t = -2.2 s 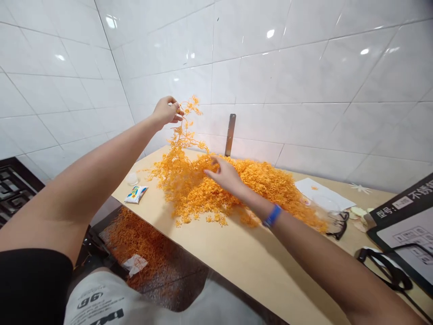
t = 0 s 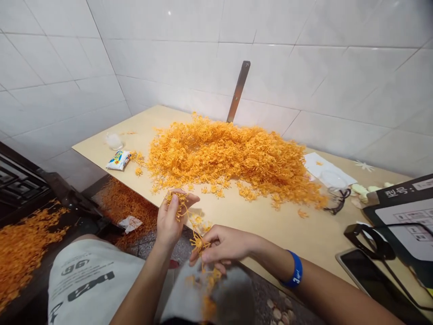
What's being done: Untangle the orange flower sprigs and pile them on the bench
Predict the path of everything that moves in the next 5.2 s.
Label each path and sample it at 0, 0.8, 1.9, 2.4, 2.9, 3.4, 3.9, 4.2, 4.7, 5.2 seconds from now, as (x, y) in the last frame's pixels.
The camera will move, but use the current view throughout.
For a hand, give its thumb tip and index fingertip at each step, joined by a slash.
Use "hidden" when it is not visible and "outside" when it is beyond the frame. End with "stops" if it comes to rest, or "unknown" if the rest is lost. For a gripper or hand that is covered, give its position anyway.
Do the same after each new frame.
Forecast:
orange flower sprig: (198, 240) (211, 227) (215, 231) (213, 228) (214, 228) (214, 222) (209, 222) (206, 236) (206, 224) (206, 223)
left hand: (177, 194)/(184, 193) (210, 193)/(205, 206) (217, 202)/(228, 203) (202, 188)/(208, 193) (213, 193)/(221, 192) (204, 186)/(211, 181) (210, 192)/(219, 193) (205, 188)/(211, 186) (176, 182)/(200, 175) (184, 182)/(202, 179)
right hand: (199, 257)/(197, 266) (207, 209)/(217, 226) (207, 208)/(202, 213) (209, 210)/(220, 224) (209, 207)/(214, 218) (216, 200)/(217, 213) (211, 205)/(216, 220) (206, 227)/(218, 239) (215, 197)/(213, 207) (216, 198)/(214, 209)

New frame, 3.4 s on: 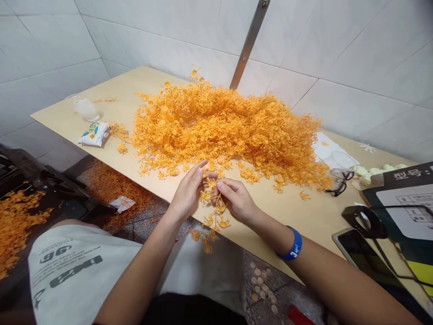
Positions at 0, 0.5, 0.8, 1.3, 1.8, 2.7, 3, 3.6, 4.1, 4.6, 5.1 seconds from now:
orange flower sprig: (213, 208) (207, 208) (204, 223) (204, 209) (204, 208) (209, 212) (214, 220) (206, 197) (203, 207) (212, 212) (219, 222)
left hand: (202, 167)/(210, 161) (209, 174)/(218, 175) (203, 170)/(209, 167) (168, 162)/(196, 154) (178, 162)/(199, 158) (212, 179)/(218, 180) (204, 172)/(209, 169) (222, 192)/(220, 164) (214, 183)/(224, 171) (214, 184)/(229, 177) (208, 175)/(214, 169)
right hand: (216, 183)/(216, 197) (210, 190)/(215, 204) (204, 213)/(217, 225) (215, 179)/(211, 190) (216, 181)/(213, 192) (208, 193)/(214, 208) (212, 195)/(212, 211) (217, 185)/(213, 183) (211, 187)/(213, 190) (207, 197)/(209, 208) (214, 198)/(216, 215)

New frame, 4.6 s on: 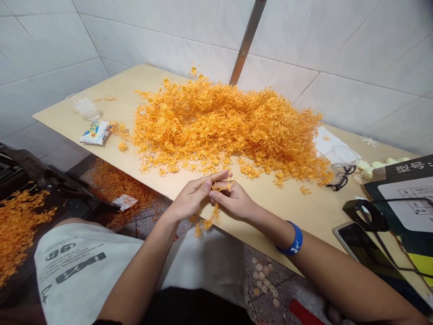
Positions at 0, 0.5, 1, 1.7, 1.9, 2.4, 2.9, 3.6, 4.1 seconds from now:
orange flower sprig: (212, 208) (219, 217) (223, 215) (212, 212) (209, 201) (214, 209) (209, 204) (203, 213) (203, 206)
left hand: (214, 180)/(228, 173) (208, 170)/(213, 165) (190, 170)/(209, 153) (221, 185)/(219, 159) (219, 182)/(219, 161) (213, 177)/(224, 178) (207, 171)/(198, 155) (218, 180)/(222, 159) (212, 174)/(219, 164)
right hand: (207, 192)/(209, 204) (214, 193)/(217, 210) (220, 175)/(217, 189) (220, 174)/(218, 177) (222, 173)/(219, 173) (211, 188)/(214, 203) (214, 183)/(213, 192) (221, 174)/(216, 173) (211, 185)/(214, 178)

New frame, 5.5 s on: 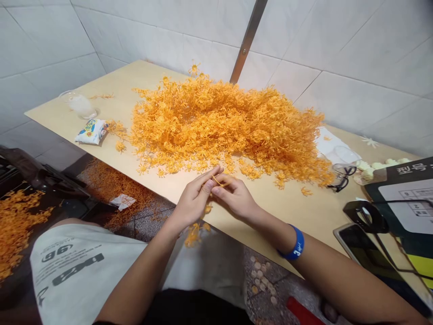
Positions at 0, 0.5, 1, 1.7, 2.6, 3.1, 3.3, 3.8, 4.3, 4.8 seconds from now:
orange flower sprig: (205, 212) (225, 223) (212, 199) (198, 210) (207, 208) (219, 224) (215, 230) (219, 190) (213, 194) (215, 202)
left hand: (215, 180)/(222, 167) (210, 172)/(211, 166) (211, 176)/(220, 173) (198, 167)/(207, 172) (217, 185)/(229, 180) (208, 171)/(208, 160) (195, 169)/(210, 159) (198, 173)/(210, 166) (213, 180)/(225, 177) (210, 173)/(216, 188)
right hand: (212, 187)/(211, 191) (213, 190)/(216, 207) (236, 164)/(228, 171) (208, 224)/(188, 222) (206, 194)/(209, 200) (208, 203)/(215, 215) (202, 216)/(204, 227) (234, 170)/(225, 174) (215, 184)/(213, 184) (205, 200)/(211, 216)

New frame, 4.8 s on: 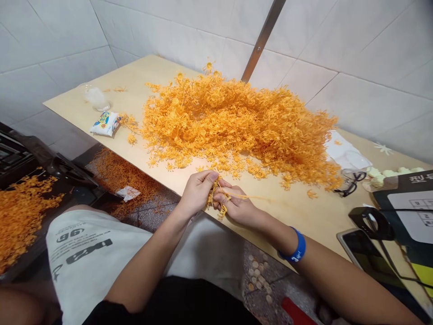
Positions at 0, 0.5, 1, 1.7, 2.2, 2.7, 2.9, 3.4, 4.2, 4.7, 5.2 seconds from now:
orange flower sprig: (222, 197) (223, 197) (231, 200) (244, 198) (237, 198) (236, 198) (236, 199) (232, 206) (247, 200) (234, 227) (251, 191)
left hand: (219, 169)/(223, 184) (215, 163)/(212, 181) (220, 173)/(229, 183) (229, 184)/(234, 173) (229, 181)/(233, 177) (229, 186)/(234, 175) (230, 185)/(232, 173) (223, 173)/(229, 178) (214, 165)/(221, 154) (205, 162)/(213, 175) (218, 171)/(221, 155)
right hand: (212, 195)/(217, 210) (212, 194)/(218, 210) (210, 191)/(217, 205) (211, 192)/(217, 198) (217, 186)/(218, 199) (217, 186)/(216, 194) (215, 187)/(217, 195) (216, 184)/(224, 197) (224, 175)/(221, 182) (210, 207)/(222, 219) (228, 174)/(223, 176)

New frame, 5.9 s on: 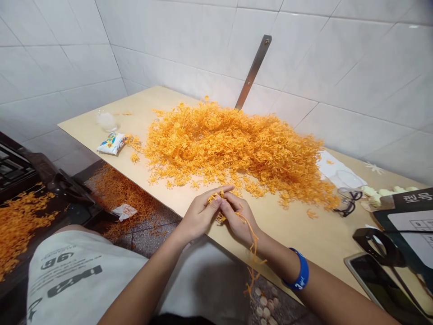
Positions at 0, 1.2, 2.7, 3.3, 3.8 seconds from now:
orange flower sprig: (244, 221) (245, 235) (255, 213) (245, 223) (245, 237)
left hand: (223, 195)/(233, 188) (186, 179)/(212, 165) (234, 211)/(226, 175) (216, 190)/(226, 190) (218, 188)/(211, 174)
right hand: (218, 199)/(217, 208) (208, 223)/(203, 236) (230, 192)/(229, 190) (219, 204)/(223, 226) (209, 224)/(210, 231)

